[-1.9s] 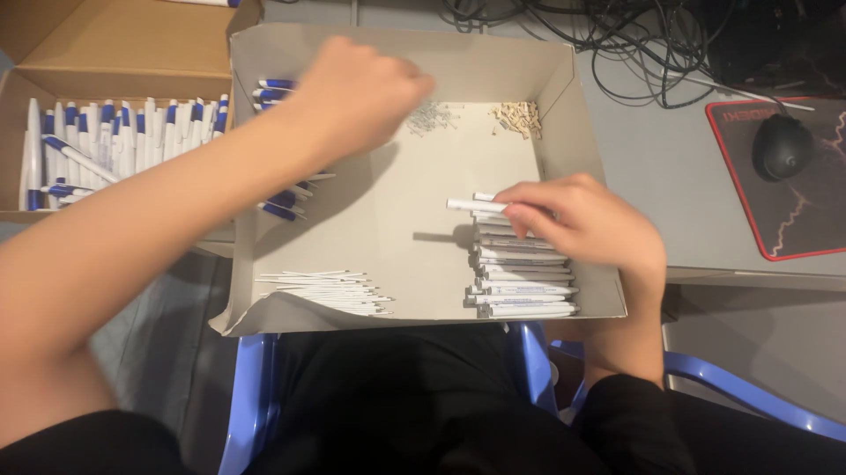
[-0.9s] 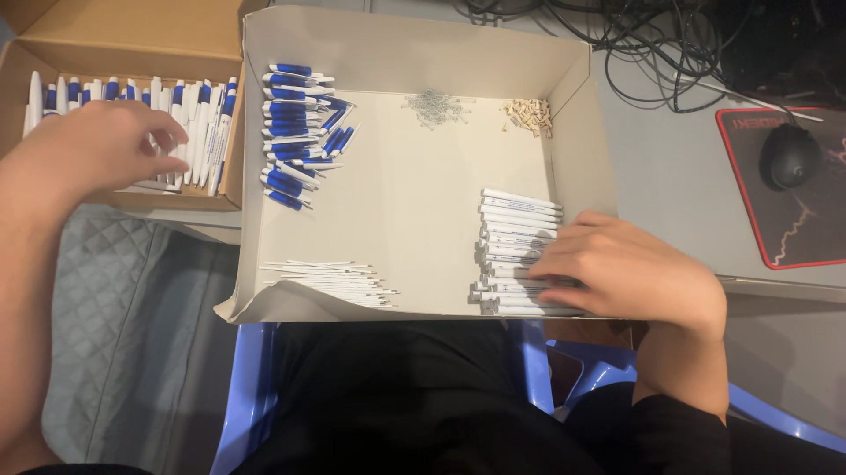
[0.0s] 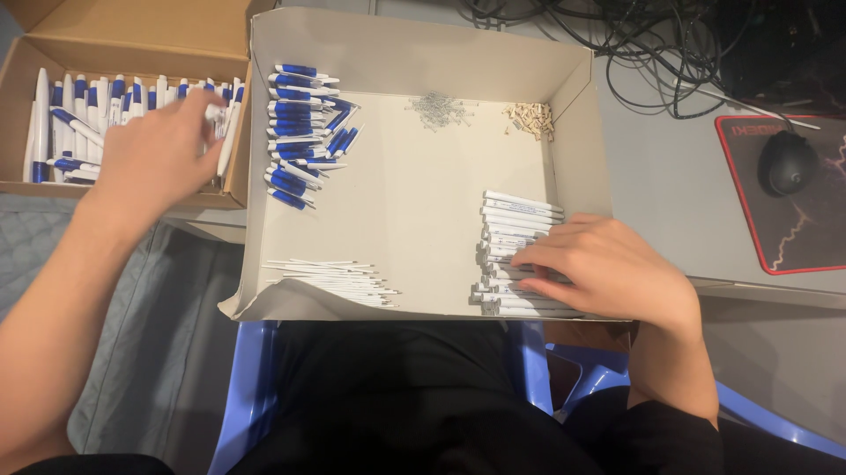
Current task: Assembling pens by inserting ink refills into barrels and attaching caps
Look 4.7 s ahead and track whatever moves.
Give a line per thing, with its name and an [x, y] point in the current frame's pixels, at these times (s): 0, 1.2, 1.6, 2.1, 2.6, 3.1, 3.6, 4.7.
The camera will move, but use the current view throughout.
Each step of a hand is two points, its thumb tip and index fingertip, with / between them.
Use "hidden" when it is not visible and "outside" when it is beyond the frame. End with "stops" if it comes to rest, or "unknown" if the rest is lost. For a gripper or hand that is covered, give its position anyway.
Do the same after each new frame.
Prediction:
left hand: [211, 139]/[216, 113] [430, 238]/[433, 212] [388, 235]/[384, 207] [389, 216]/[395, 216] [391, 226]/[403, 201] [388, 213]/[398, 210] [392, 231]/[408, 208] [396, 227]/[412, 232]
right hand: [520, 285]/[522, 272] [482, 233]/[466, 221] [503, 219]/[486, 216] [501, 227]/[481, 207] [509, 212]/[498, 229] [508, 225]/[495, 219] [509, 217]/[513, 238] [507, 212]/[509, 235]

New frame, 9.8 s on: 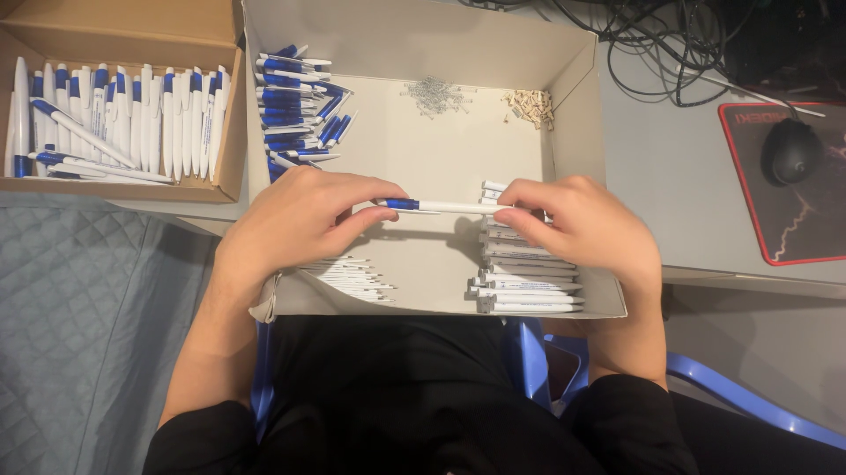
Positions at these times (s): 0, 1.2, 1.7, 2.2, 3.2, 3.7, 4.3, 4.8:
white pen barrel: [472, 208] [473, 206] [473, 207] [474, 209] [487, 194] [482, 207] [479, 223] [478, 225]
blue pen cap with white clip: [403, 205] [403, 205] [403, 204] [404, 205] [386, 191] [382, 124] [538, 83] [426, 52]
thin white ink refill: hidden hidden hidden hidden [429, 180] [422, 196] [420, 217] [418, 222]
left hand: [388, 212]/[406, 202] [385, 213]/[403, 203] [384, 213]/[403, 203] [385, 214]/[404, 204] [367, 203]/[387, 186] [370, 133]/[375, 118] [497, 63]/[512, 72] [386, 34]/[404, 39]
right hand: [511, 212]/[506, 222] [512, 209]/[506, 213] [512, 202]/[501, 215] [508, 217]/[508, 206] [520, 205]/[505, 202] [508, 217]/[510, 218] [505, 229]/[511, 232] [507, 230]/[509, 231]

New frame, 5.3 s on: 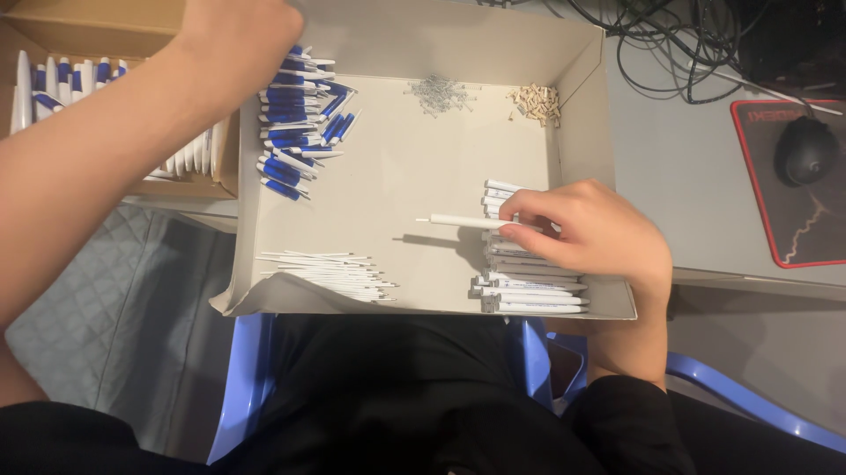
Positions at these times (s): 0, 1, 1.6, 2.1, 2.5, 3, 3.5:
white pen barrel: [482, 223] [515, 220] [519, 215] [524, 215] [521, 215] [513, 216] [520, 215]
thin white ink refill: [422, 219] hidden [436, 214] [367, 221] hidden hidden hidden
left hand: [232, 37]/[249, 54] [431, 220]/[427, 221] [371, 212]/[362, 216] [311, 209]/[299, 212] [281, 219]/[275, 222] [440, 228]/[452, 208] [460, 224]/[457, 237]
right hand: [508, 229]/[510, 229] [506, 231]/[492, 217] [513, 220]/[489, 221] [516, 220]/[489, 218] [514, 224]/[488, 214] [518, 221]/[500, 214] [518, 225]/[516, 217]

